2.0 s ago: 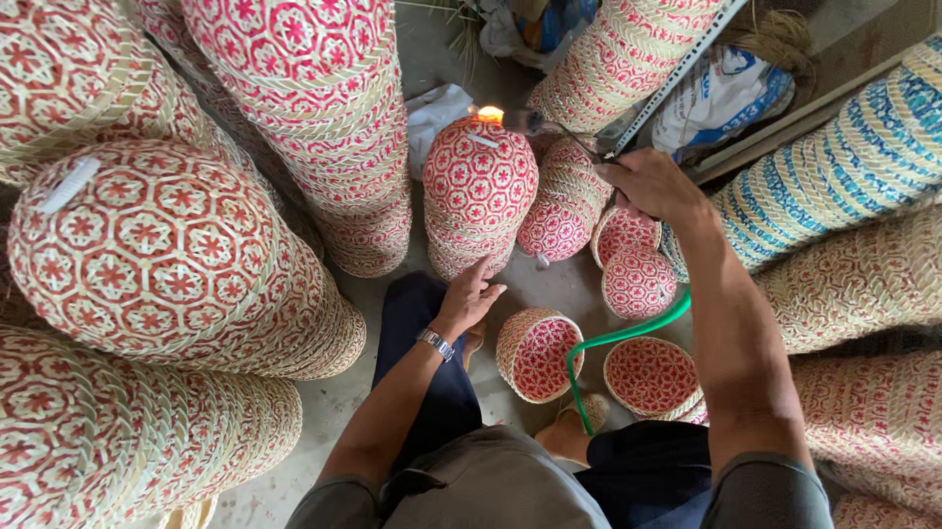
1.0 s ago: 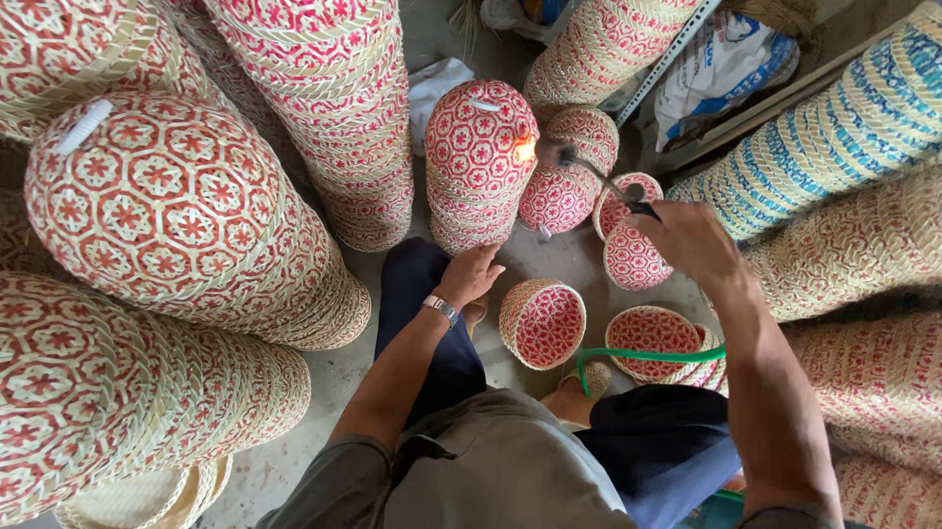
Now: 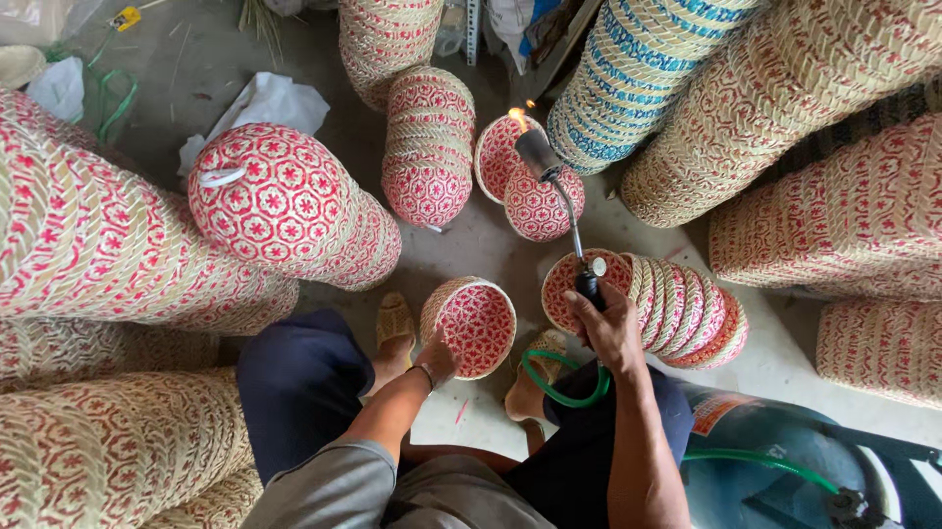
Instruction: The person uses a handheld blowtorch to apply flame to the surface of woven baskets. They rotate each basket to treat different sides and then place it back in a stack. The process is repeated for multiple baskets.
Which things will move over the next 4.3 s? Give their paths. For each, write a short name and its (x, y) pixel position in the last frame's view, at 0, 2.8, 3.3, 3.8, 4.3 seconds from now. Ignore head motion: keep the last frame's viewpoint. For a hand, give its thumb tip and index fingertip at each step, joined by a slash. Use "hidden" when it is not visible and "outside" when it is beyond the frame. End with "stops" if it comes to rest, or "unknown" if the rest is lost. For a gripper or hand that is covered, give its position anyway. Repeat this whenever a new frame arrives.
gas blowtorch with green hose: (571, 223) (609, 186) (552, 337) (559, 346) (578, 324)
pink patterned woven basket: (469, 326) (336, 318) (288, 193) (278, 204) (258, 291)
left hand: (455, 363)/(450, 361) (312, 259)/(339, 254) (187, 180)/(226, 164) (138, 163)/(181, 136) (124, 170)/(164, 208)
right hand: (570, 293)/(578, 305) (530, 324)/(555, 328) (589, 445)/(604, 440) (586, 441)/(598, 457) (611, 422)/(622, 442)

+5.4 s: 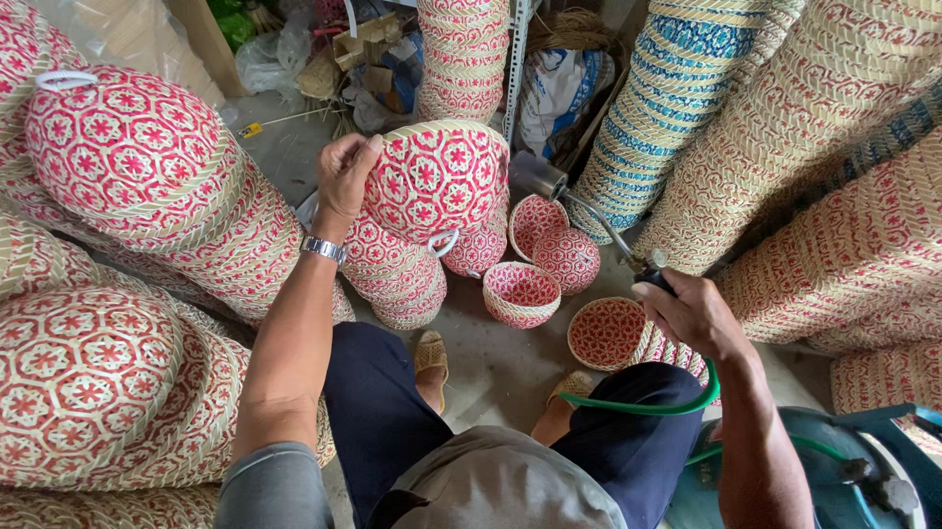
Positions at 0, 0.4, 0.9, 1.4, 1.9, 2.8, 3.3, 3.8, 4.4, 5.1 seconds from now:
gas blowtorch with green hose: (603, 225) (613, 229) (588, 253) (608, 208) (573, 215) (570, 251) (579, 257) (620, 218) (603, 225) (611, 203)
pink patterned woven basket: (434, 181) (429, 191) (424, 166) (441, 182) (456, 177) (440, 156) (434, 154) (443, 178) (441, 167) (424, 134)
left hand: (377, 140)/(371, 167) (365, 143)/(359, 168) (339, 140)/(339, 175) (406, 159)/(402, 182) (419, 167)/(418, 196) (388, 182)/(402, 170) (362, 187)/(384, 169) (362, 167)/(376, 164) (382, 166)/(397, 171) (443, 224)/(452, 209)
right hand: (640, 291)/(653, 312) (649, 284)/(662, 307) (630, 315)/(646, 334) (639, 280)/(650, 291) (616, 280)/(635, 281) (602, 317)/(624, 316) (615, 317)/(630, 335) (655, 284)/(667, 312) (631, 295)/(643, 300) (640, 271)/(651, 276)

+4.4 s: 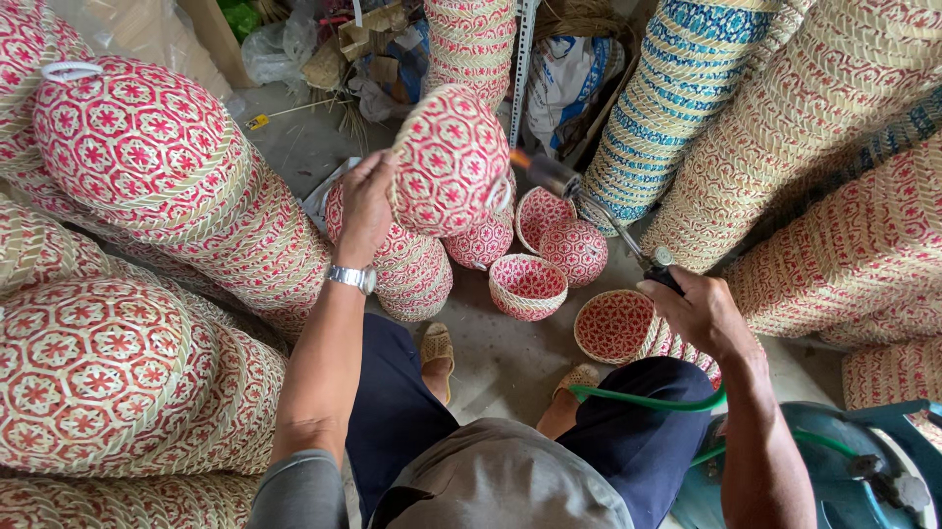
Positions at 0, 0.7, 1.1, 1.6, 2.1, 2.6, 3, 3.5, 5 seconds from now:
gas blowtorch with green hose: (612, 220) (621, 198) (565, 164) (612, 169) (587, 196) (532, 247) (516, 272) (485, 269) (567, 240)
pink patterned woven basket: (449, 160) (432, 126) (475, 168) (515, 224) (536, 304) (496, 218) (451, 194) (440, 188) (453, 190)
left hand: (390, 158)/(405, 163) (450, 218)/(460, 202) (480, 255)/(489, 240) (547, 304)/(541, 265) (481, 284)/(473, 293) (450, 260)/(444, 240) (425, 252)/(411, 230) (422, 249)/(402, 232) (419, 238)/(406, 227)
right hand: (640, 292)/(651, 298) (650, 268)/(660, 273) (593, 228)/(612, 238) (582, 238)/(594, 249) (590, 266)/(611, 268) (556, 307)/(574, 304) (552, 323)/(571, 316) (521, 314)/(540, 310) (588, 304)/(605, 314)

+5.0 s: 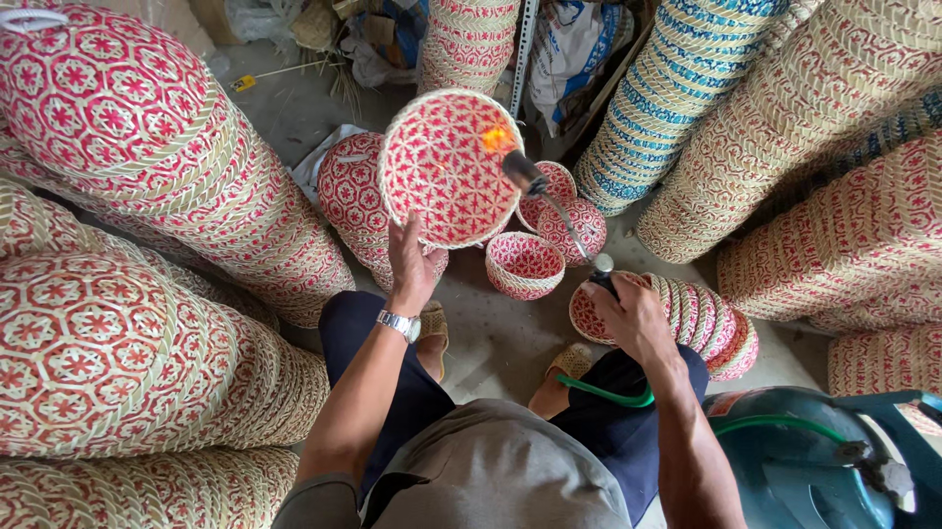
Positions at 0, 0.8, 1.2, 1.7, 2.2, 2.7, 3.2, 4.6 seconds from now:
gas blowtorch with green hose: (568, 223) (588, 239) (586, 235) (560, 229) (562, 212) (549, 223) (583, 192) (597, 206)
pink patterned woven basket: (450, 168) (451, 164) (458, 177) (486, 193) (499, 201) (488, 210) (508, 269) (494, 243)
left hand: (414, 217)/(400, 205) (390, 185)/(381, 175) (398, 179)/(387, 164) (431, 192)/(428, 186) (437, 210)/(433, 207) (423, 195)/(422, 189) (469, 212)/(461, 235) (435, 259)/(440, 249)
right hand: (588, 290)/(604, 300) (614, 302)/(625, 332) (607, 304)/(616, 329) (567, 284)/(583, 290) (577, 283)/(595, 288) (573, 293)/(591, 300) (581, 261)/(591, 275) (586, 272)/(598, 282)

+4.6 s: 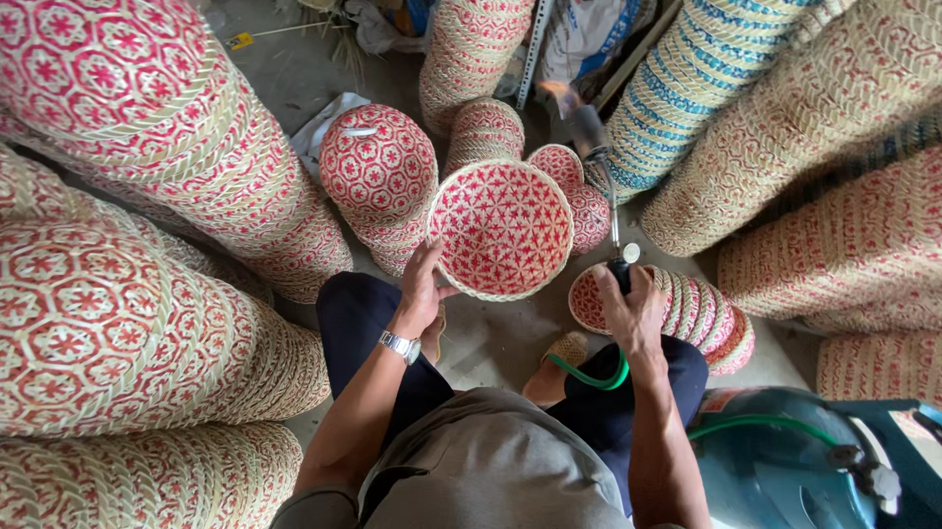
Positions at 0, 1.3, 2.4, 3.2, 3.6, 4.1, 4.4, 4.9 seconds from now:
gas blowtorch with green hose: (612, 198) (612, 222) (650, 222) (628, 216) (636, 177) (607, 154) stops
pink patterned woven basket: (499, 231) (460, 197) (365, 140) (378, 138) (377, 141) (389, 144) (379, 148) (363, 152)
left hand: (437, 244)/(443, 234) (415, 238)/(417, 212) (309, 172)/(326, 164) (376, 118)/(348, 87) (361, 123)/(336, 95) (399, 135)/(361, 96) (378, 142)/(332, 102) (519, 283)/(522, 254)
right hand: (596, 267)/(607, 277) (644, 289)/(650, 322) (654, 293)/(643, 312) (634, 284)/(626, 307) (639, 239)/(632, 263) (614, 209)/(608, 230) (609, 211)/(604, 234) (603, 213)/(602, 227)

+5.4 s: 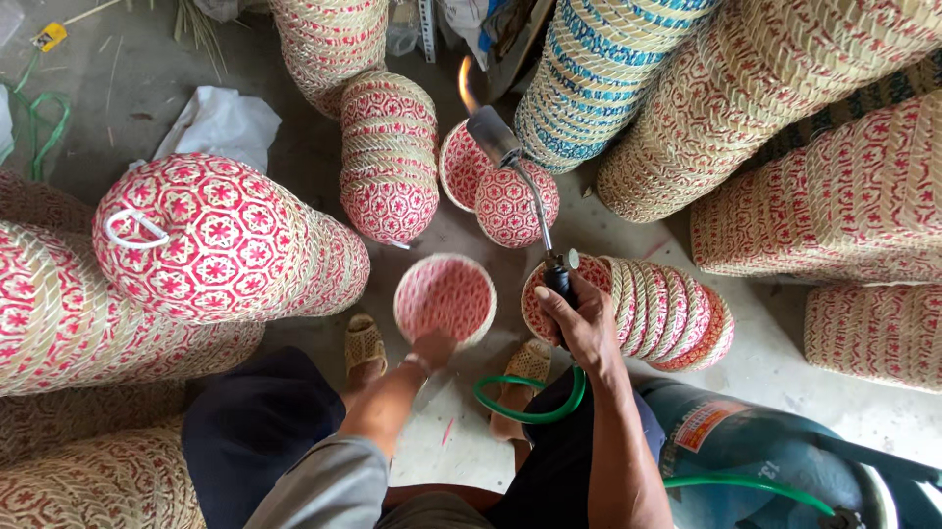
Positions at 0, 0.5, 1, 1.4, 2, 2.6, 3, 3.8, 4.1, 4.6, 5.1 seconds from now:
gas blowtorch with green hose: (537, 203) (532, 215) (523, 266) (512, 293) (593, 296) (586, 344) (572, 375) (554, 378) (586, 381) (552, 375) (511, 381)
pink patterned woven basket: (445, 300) (451, 296) (458, 343) (451, 369) (410, 308) (330, 258) (301, 227) (290, 140) (288, 184) (275, 192) (289, 215)
pink patterned woven basket: (445, 304) (452, 303) (400, 362) (387, 393) (421, 436) (465, 489) stops
left hand: (452, 349)/(453, 342) (449, 312)/(449, 317) (433, 364)/(445, 361) (450, 383)/(454, 389) (377, 366)/(373, 335) (162, 276)/(195, 292) (61, 220)/(108, 274) (96, 213)/(149, 168) (23, 214)/(93, 171) (57, 204)/(102, 263) (115, 238)/(160, 288)
right hand: (540, 290)/(545, 300) (514, 304)/(544, 301) (456, 389)/(539, 334) (463, 398)/(532, 364) (554, 385)/(579, 393) (627, 468)/(658, 471) (621, 486)/(650, 475) (582, 483)/(602, 493) (623, 486)/(637, 519) (598, 489)/(618, 467) (578, 486)/(602, 471)

